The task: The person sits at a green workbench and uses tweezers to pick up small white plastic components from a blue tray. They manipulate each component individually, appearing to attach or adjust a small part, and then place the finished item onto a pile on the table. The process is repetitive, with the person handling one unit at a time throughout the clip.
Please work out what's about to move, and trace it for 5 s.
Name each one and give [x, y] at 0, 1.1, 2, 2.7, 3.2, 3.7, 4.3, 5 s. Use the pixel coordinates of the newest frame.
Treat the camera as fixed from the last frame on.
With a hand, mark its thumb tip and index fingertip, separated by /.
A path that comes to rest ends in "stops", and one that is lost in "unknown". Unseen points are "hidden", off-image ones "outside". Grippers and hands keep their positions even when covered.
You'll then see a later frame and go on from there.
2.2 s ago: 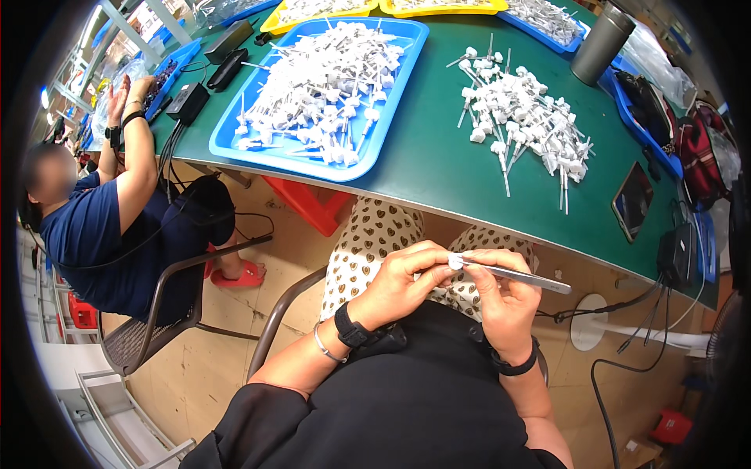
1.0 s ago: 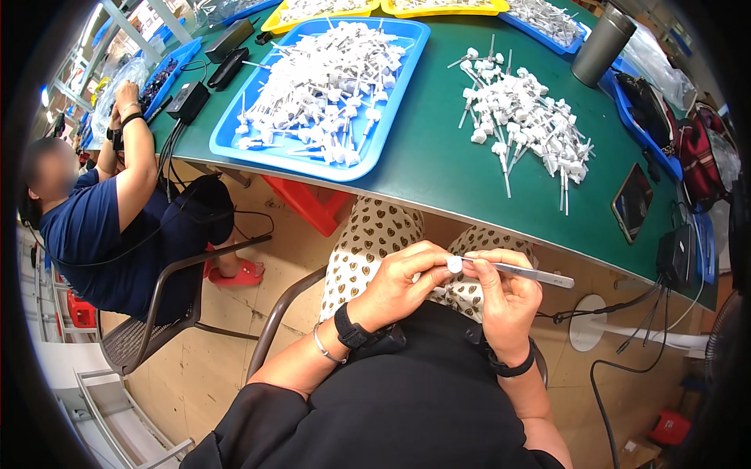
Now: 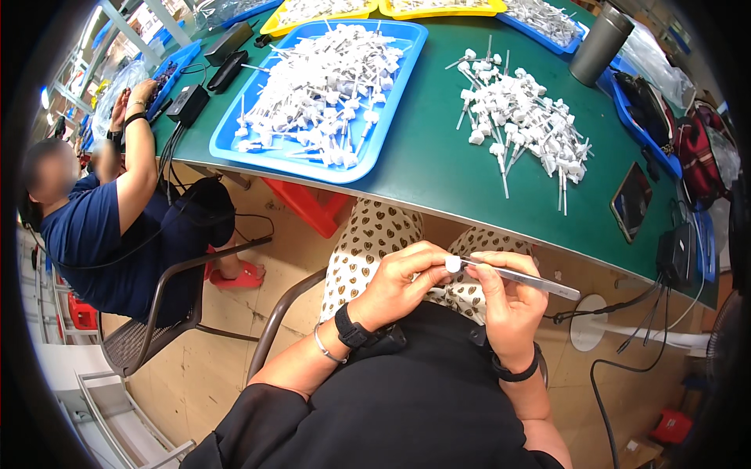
metal tweezers: [522, 278] [518, 275] [506, 285] [519, 275] [517, 273] [517, 275] [510, 282] [505, 288]
right hand: [477, 268]/[480, 258] [471, 266]/[475, 257] [460, 272]/[464, 267] [476, 267]/[481, 252] [474, 267]/[476, 254] [476, 268]/[478, 255] [466, 271]/[469, 262] [461, 270]/[467, 263]

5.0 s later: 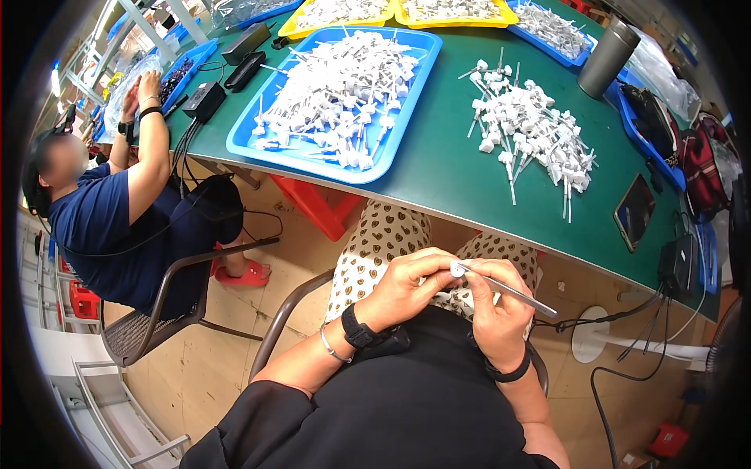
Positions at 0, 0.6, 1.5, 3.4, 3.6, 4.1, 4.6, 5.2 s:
metal tweezers: [509, 291] [504, 293] [539, 277] [534, 280] [527, 287] [525, 287] [525, 283] [526, 281]
left hand: [453, 273]/[463, 264] [452, 276]/[459, 267] [433, 254]/[456, 239] [467, 264]/[466, 259] [465, 266]/[461, 263] stops
right hand: [467, 273]/[474, 266] [465, 275]/[470, 270] [504, 266]/[514, 249] [502, 278]/[511, 260] [486, 276]/[495, 263] [483, 274]/[489, 264] [484, 270]/[489, 262] [485, 268]/[489, 260]

